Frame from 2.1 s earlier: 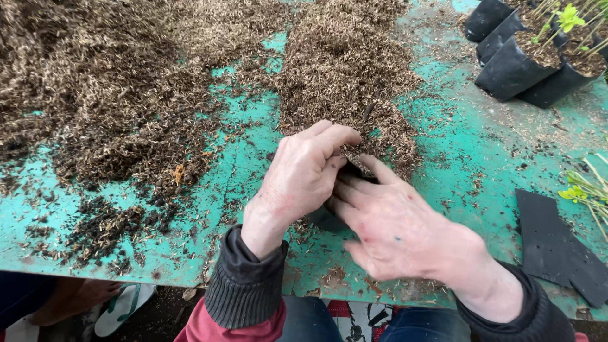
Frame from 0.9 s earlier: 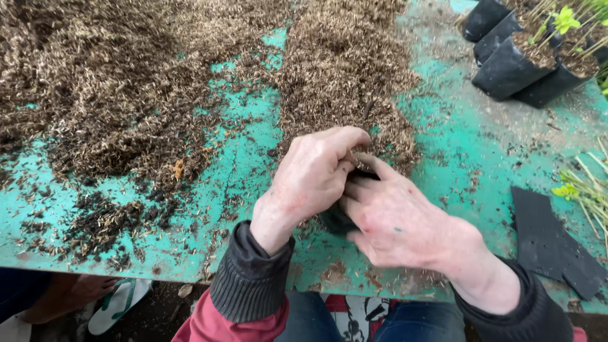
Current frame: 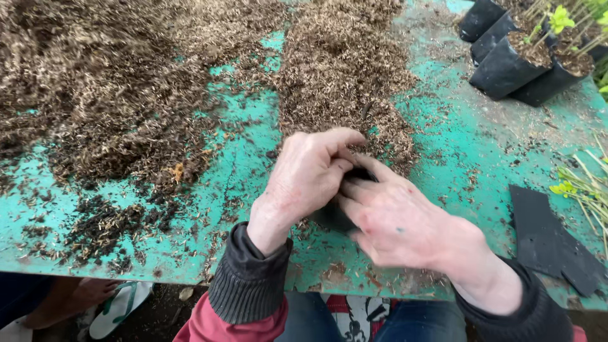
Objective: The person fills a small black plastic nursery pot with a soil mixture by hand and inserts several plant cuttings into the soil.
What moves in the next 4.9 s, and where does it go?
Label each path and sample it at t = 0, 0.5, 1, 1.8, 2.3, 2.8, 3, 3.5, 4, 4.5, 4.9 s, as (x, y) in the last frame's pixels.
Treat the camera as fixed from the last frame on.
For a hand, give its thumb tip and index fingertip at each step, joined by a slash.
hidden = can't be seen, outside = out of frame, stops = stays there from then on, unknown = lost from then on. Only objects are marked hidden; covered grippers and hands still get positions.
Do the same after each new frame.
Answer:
small black plastic nursery pot: (340, 199) (340, 198) (330, 192) (330, 182) (344, 174) (340, 169) (339, 171) (334, 171) (329, 179) stops
left hand: (341, 160)/(363, 142) (333, 160)/(356, 136) (308, 159)/(329, 141) (304, 143)/(316, 123) (317, 177)/(343, 158) (303, 163)/(332, 150) (303, 161)/(330, 149) (296, 152)/(318, 140) (296, 155)/(310, 158) (296, 156)/(310, 160) (302, 162)/(312, 167)
right hand: (356, 235)/(340, 207) (378, 223)/(362, 218) (393, 172)/(383, 160) (363, 157)/(354, 145) (372, 170)/(377, 126) (362, 173)/(356, 153) (368, 167)/(364, 154) (383, 124)/(378, 111) (317, 158)/(308, 136) (342, 76)/(313, 86) (359, 158)/(327, 160)

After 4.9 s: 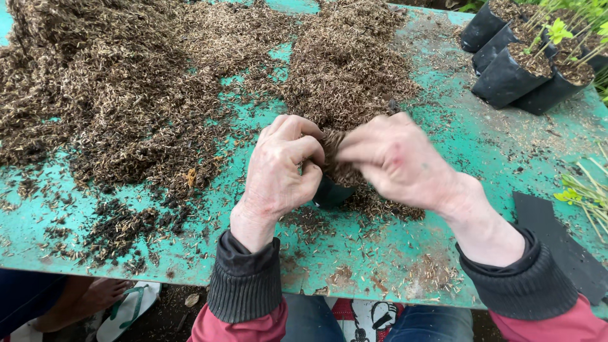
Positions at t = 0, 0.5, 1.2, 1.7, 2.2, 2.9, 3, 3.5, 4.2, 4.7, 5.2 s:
small black plastic nursery pot: (333, 179) (334, 179) (340, 176) (344, 174) (344, 177) (342, 171) (343, 171) (341, 172) (338, 176) stops
left hand: (308, 163)/(317, 167) (310, 162)/(317, 167) (324, 175)/(332, 176) (323, 175)/(330, 176) (327, 182)/(344, 167) (319, 157)/(335, 139) (320, 156)/(335, 139) (316, 157)/(331, 141) (314, 156)/(329, 137) (317, 168)/(332, 156) (318, 167)/(330, 157)
right hand: (362, 158)/(332, 160) (354, 149)/(335, 140) (346, 154)/(338, 147) (384, 150)/(340, 141) (375, 149)/(338, 154) (363, 141)/(366, 102) (367, 152)/(362, 127) (388, 161)/(368, 150) (379, 155)/(349, 141) (390, 153)/(338, 155) (383, 166)/(342, 156)

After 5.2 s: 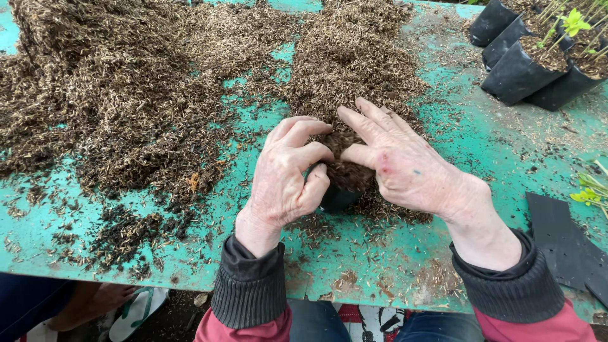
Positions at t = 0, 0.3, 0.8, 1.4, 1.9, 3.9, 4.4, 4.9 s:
small black plastic nursery pot: (342, 181) (342, 183) (343, 183) (345, 184) (345, 183) (376, 182) stops
left hand: (319, 171)/(331, 160) (320, 172)/(332, 163) (323, 169)/(332, 166) (332, 177)/(336, 173) (331, 177)/(338, 171) unknown
right hand: (388, 168)/(345, 159) (389, 171)/(342, 160) (390, 171)/(345, 162) (382, 169)/(339, 165) (383, 171)/(340, 161) (575, 212)/(562, 202) outside outside

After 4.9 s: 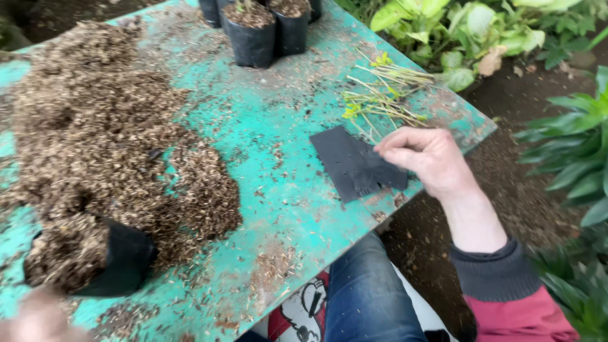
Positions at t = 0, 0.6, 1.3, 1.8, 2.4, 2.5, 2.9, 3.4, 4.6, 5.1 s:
thin plant cutting with green leaves: (373, 141) (245, 180) (242, 191) (241, 192) (237, 192) (237, 192) (237, 192) (236, 192) (41, 219) outside
plant cutting with yellow-green buds: hidden hidden hidden hidden hidden hidden (383, 128) (384, 131) (145, 180) outside
left hand: (53, 299)/(27, 239) (247, 195)/(241, 184) (247, 197)/(247, 200) (246, 197)/(245, 201) (243, 197)/(243, 201) (242, 196)/(242, 202) (241, 196)/(241, 200) (241, 196)/(240, 201) (66, 230)/(66, 231) outside
right hand: (385, 153)/(381, 151) (264, 191)/(266, 194) (341, 144)/(338, 139) (405, 122)/(405, 124) (396, 125)/(397, 122) (397, 127)/(398, 125) (396, 128)/(396, 125) (398, 129)/(398, 127) (154, 206)/(157, 193) (11, 259)/(3, 250)

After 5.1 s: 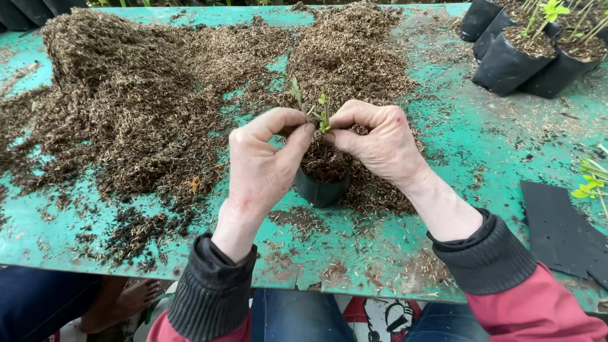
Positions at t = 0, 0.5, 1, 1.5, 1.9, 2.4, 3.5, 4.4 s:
thin plant cutting with green leaves: (305, 114) (315, 120) (314, 118) (301, 129) (297, 139) (293, 141) (324, 121) (313, 126)
plant cutting with yellow-green buds: (325, 120) (324, 128) (329, 122) (330, 126) (327, 128) (328, 132) (337, 127) (337, 126)
left hand: (306, 125)/(311, 125) (316, 133)/(320, 132) (325, 121)/(325, 125) (327, 128)/(324, 130) (331, 134)/(328, 133) (334, 147)/(328, 128) (337, 133)/(335, 122) (342, 127)/(342, 121)
right hand: (320, 135)/(321, 127) (322, 142)/(324, 135) (326, 141)/(329, 136) (328, 143)/(331, 139) (328, 145)/(329, 139) (330, 147)/(330, 142) (331, 146)/(333, 143) (348, 141)/(342, 129)

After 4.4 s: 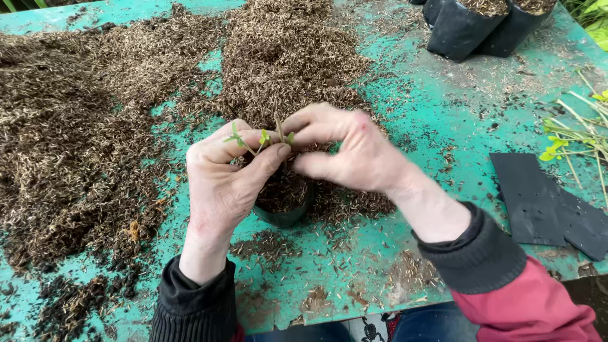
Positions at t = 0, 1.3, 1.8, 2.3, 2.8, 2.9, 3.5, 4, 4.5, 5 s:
thin plant cutting with green leaves: (251, 150) (257, 157) (257, 159) (256, 158) (253, 157) (256, 159) stops
left hand: (286, 145)/(284, 138) (285, 156)/(284, 152) (283, 156)/(282, 150) (282, 157)/(280, 154) (280, 155)/(278, 153) (281, 156)/(282, 148) (225, 177)/(248, 136) (255, 161)/(255, 154) (245, 153)/(248, 134) (247, 150)/(248, 142)
right hand: (297, 158)/(287, 146) (329, 157)/(311, 146) (297, 158)/(266, 126) (284, 163)/(267, 157) (308, 167)/(288, 161) (313, 192)/(288, 182) (327, 157)/(300, 146) (272, 151)/(276, 147) (259, 164)/(266, 157) (256, 171)/(267, 163)

